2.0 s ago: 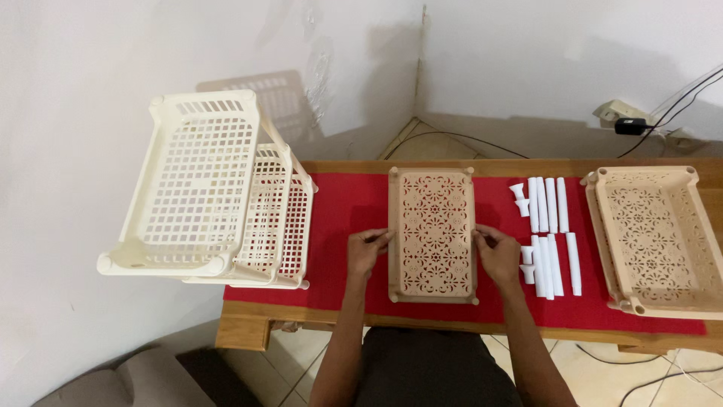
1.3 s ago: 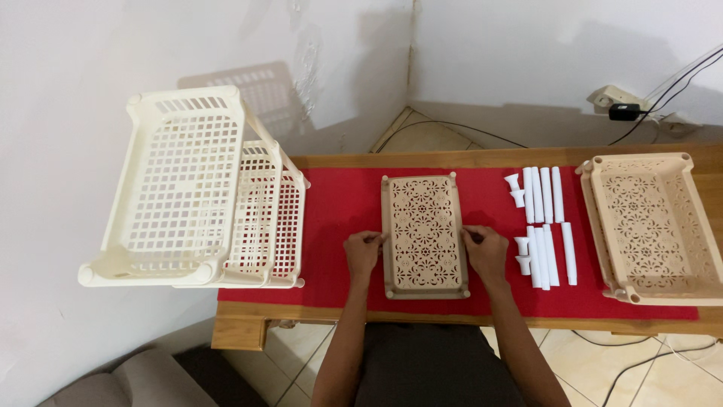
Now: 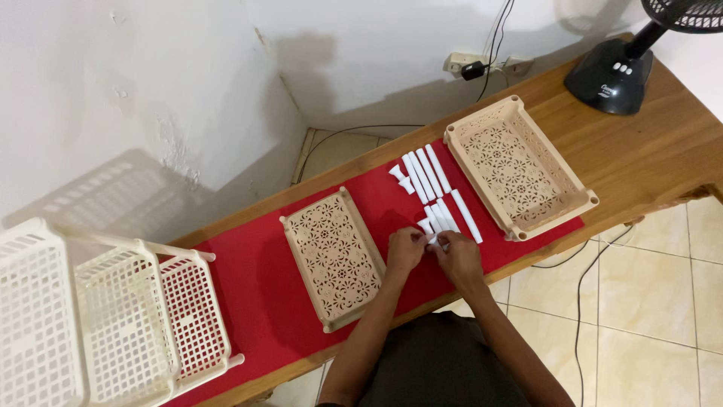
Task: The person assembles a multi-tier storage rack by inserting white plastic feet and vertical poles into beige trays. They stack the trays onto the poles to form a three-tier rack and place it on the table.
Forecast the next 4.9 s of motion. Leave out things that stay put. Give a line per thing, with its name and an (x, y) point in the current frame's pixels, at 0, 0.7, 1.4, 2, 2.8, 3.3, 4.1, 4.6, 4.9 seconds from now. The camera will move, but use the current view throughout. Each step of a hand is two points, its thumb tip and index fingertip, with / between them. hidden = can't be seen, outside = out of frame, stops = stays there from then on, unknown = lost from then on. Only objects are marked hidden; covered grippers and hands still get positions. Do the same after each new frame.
white plastic foot: (432, 239) (405, 254) (381, 299) (384, 305) stops
white plastic foot: (425, 225) (425, 225) (425, 225) (425, 225) (402, 219) (335, 187) (336, 192) stops
left hand: (431, 235)/(424, 239) (407, 264)/(403, 251) (383, 305)/(381, 294) (384, 291)/(375, 283) (403, 222)/(395, 219) (342, 191)/(335, 181) (346, 194)/(334, 185) (398, 192)/(397, 188) (398, 195)/(401, 195)
right hand: (430, 246)/(438, 236) (407, 264)/(408, 245) (392, 305)/(385, 289) (401, 283)/(394, 273) (406, 223)/(413, 218) (341, 192)/(342, 178) (354, 197)/(350, 184) (402, 191)/(404, 178) (400, 194)/(400, 188)

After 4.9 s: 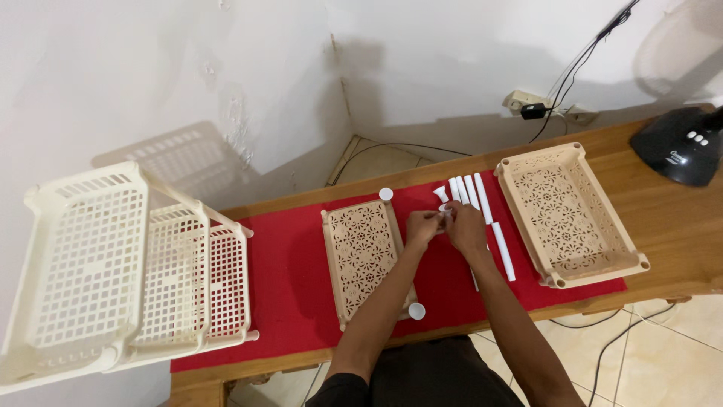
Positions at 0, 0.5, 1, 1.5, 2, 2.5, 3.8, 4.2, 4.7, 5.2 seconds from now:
white plastic foot: (445, 210) (410, 197) (322, 210) (330, 216) stops
white plastic foot: (441, 193) (441, 193) (441, 193) (441, 193) (441, 193) (441, 193) (341, 303) (351, 327) stops
left hand: (442, 213)/(444, 213) (411, 205)/(410, 193) (322, 205)/(324, 202) (330, 213)/(329, 211) (326, 198)/(326, 200) (436, 192)/(438, 194) (335, 304)/(334, 298) (343, 328)/(342, 323) (346, 328)/(345, 322) (325, 272)/(331, 272)
right hand: (447, 212)/(448, 206) (415, 206)/(417, 183) (326, 218)/(322, 200) (331, 220)/(328, 210) (341, 211)/(343, 195) (459, 185)/(463, 179) (341, 314)/(332, 300) (354, 335)/(344, 323) (352, 335)/(343, 323) (398, 252)/(400, 240)

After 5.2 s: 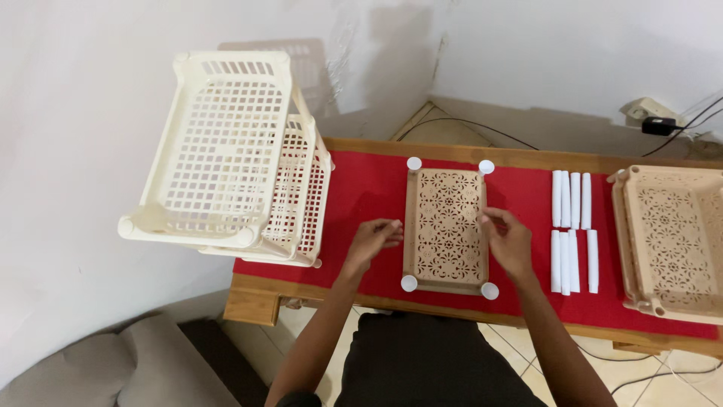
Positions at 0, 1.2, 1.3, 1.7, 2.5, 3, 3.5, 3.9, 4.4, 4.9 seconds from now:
beige patterned tray: (448, 230) (472, 180) (477, 194) (466, 205) (457, 223) stops
white plastic foot: (489, 291) (501, 215) hidden hidden hidden hidden hidden hidden hidden hidden
white plastic foot: (486, 167) (542, 180) (540, 224) (503, 281) hidden hidden hidden hidden hidden hidden
white plastic foot: (413, 164) (414, 168) (417, 208) (414, 266) hidden hidden hidden hidden hidden hidden
white plastic foot: (409, 283) (423, 205) hidden hidden hidden hidden hidden hidden hidden hidden
white plastic pole: (592, 261) (592, 261) (592, 261) (592, 261) (592, 261) (592, 261) (592, 261) (592, 261) (600, 246) (558, 224)
left hand: (397, 223)/(399, 226) (407, 170)/(422, 174) (408, 173)/(422, 175) (421, 201)/(417, 186) (418, 224)/(415, 216) (422, 220)/(418, 209) (545, 215)/(542, 212) (592, 237)/(586, 232) (598, 243)/(591, 240) (558, 223)/(551, 213)
right hand: (480, 222)/(482, 211) (536, 184)/(521, 182) (538, 189)/(519, 189) (511, 211)/(512, 202) (495, 233)/(498, 224) (500, 231)/(502, 222) (582, 226)/(580, 217) (600, 250)/(600, 240) (587, 258)/(595, 246) (554, 230)/(560, 214)

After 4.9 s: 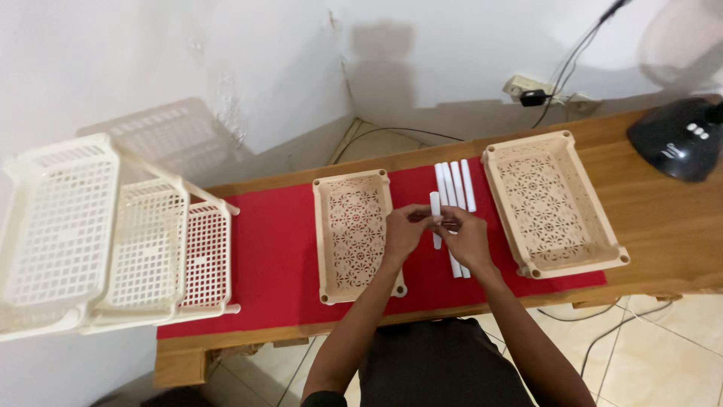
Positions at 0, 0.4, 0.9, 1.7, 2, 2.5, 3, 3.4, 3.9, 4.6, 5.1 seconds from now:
white plastic pole: (436, 219) (382, 220) (379, 161) stops
white plastic pole: (472, 245) (472, 245) hidden hidden hidden hidden (467, 238) (469, 236) (408, 224) (299, 171) (302, 173)
left hand: (437, 218)/(432, 209) (386, 223)/(382, 212) (384, 165)/(382, 154) (380, 163)/(379, 158) (381, 165)/(380, 162) (393, 181)/(393, 182) (470, 237)/(470, 247) (463, 239)/(470, 237) (408, 217)/(409, 205) (310, 177)/(308, 167) (313, 184)/(312, 178)
right hand: (435, 225)/(439, 209) (384, 228)/(385, 212) (382, 167)/(380, 153) (379, 163)/(380, 152) (378, 165)/(381, 152) (429, 186)/(432, 178) (472, 237)/(476, 232) (468, 238)/(476, 236) (412, 224)/(415, 208) (310, 177)/(310, 170) (314, 180)/(312, 172)

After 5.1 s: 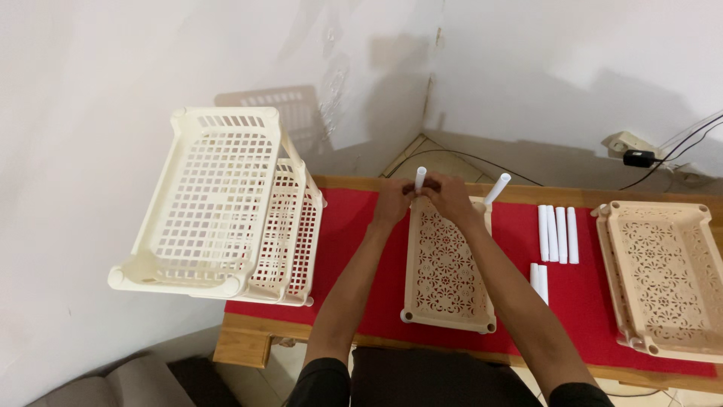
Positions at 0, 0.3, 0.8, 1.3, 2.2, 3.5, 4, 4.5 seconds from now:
white plastic pole: (543, 283) (543, 283) (543, 283) (543, 283) (531, 298) (515, 314) (510, 315) (521, 323)
left hand: (417, 192)/(417, 186) (416, 196)/(416, 187) (467, 221)/(465, 216) (551, 272)/(546, 271) (529, 304)/(526, 293) (504, 319)/(504, 310) (499, 317)/(498, 308) (480, 348)/(470, 343)
right hand: (421, 189)/(420, 181) (425, 196)/(423, 190) (480, 223)/(480, 213) (557, 268)/(561, 264) (523, 309)/(524, 294) (501, 323)/(499, 309) (498, 320)/(494, 306) (517, 312)/(512, 299)

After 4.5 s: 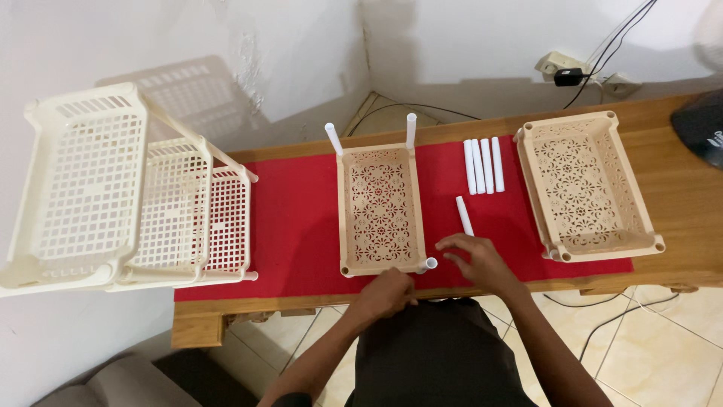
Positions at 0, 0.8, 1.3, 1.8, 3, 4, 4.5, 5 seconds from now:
white plastic pole: (464, 218) (475, 227) (511, 198) (528, 194) (353, 265) (357, 267) (348, 275) (348, 275)
left hand: (416, 299)/(407, 296) (467, 225)/(465, 212) (497, 205)/(500, 195) (506, 211)/(494, 192) (358, 269)/(351, 252) (359, 274)/(354, 257) (336, 249)/(329, 228) (481, 192)/(477, 180)
right hand: (444, 259)/(438, 248) (472, 223)/(475, 210) (510, 202)/(502, 196) (506, 218)/(513, 191) (356, 273)/(355, 264) (358, 277)/(354, 273) (369, 263)/(366, 238) (496, 199)/(501, 177)

